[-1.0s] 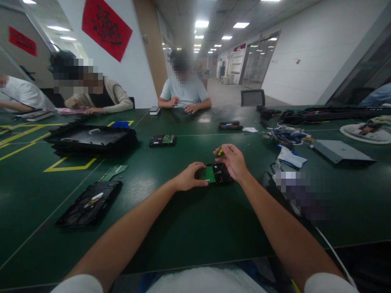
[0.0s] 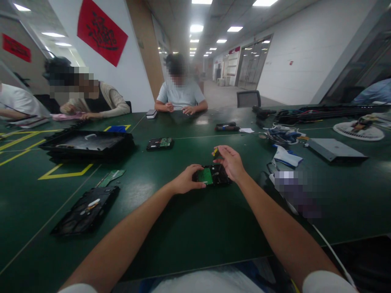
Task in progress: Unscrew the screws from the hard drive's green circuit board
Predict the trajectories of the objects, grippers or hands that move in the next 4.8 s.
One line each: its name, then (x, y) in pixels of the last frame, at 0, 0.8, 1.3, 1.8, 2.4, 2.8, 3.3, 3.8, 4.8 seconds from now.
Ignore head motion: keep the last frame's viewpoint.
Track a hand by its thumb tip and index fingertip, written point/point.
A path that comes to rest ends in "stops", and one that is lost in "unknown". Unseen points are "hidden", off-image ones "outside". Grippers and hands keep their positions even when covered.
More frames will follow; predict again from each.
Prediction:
right hand: (220, 147)/(217, 148) (223, 146)/(218, 147) (224, 145)/(218, 147) (223, 146)/(218, 147) (224, 145)/(219, 147) (222, 146)/(218, 147) (220, 147)/(218, 147) (224, 145)/(217, 145) (216, 155)/(216, 141)

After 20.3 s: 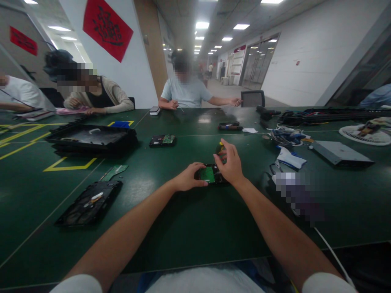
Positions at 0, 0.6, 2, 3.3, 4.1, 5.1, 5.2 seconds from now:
right hand: (217, 155)/(222, 139) (217, 155)/(222, 139) (217, 155)/(221, 139) (218, 155)/(221, 139) (216, 141)/(215, 141) (216, 142)/(214, 146) (216, 142)/(216, 145)

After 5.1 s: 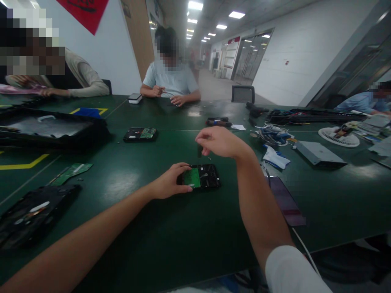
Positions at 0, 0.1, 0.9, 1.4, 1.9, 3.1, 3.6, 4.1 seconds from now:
yellow and black screwdriver: (200, 150) (200, 150) (204, 149) (205, 136) (214, 147) (212, 152) (213, 149) (214, 146)
left hand: (191, 190)/(194, 168) (191, 190)/(194, 168) (191, 190)/(193, 168) (190, 190)/(192, 167) (191, 197)/(193, 166) (185, 186)/(186, 156) (212, 205)/(215, 185) (208, 204)/(209, 195)
right hand: (199, 141)/(197, 145) (199, 141)/(200, 144) (202, 139)/(203, 142) (198, 141)/(203, 136) (210, 151)/(213, 153) (210, 158)/(210, 156) (210, 157)/(209, 156) (210, 151)/(213, 151)

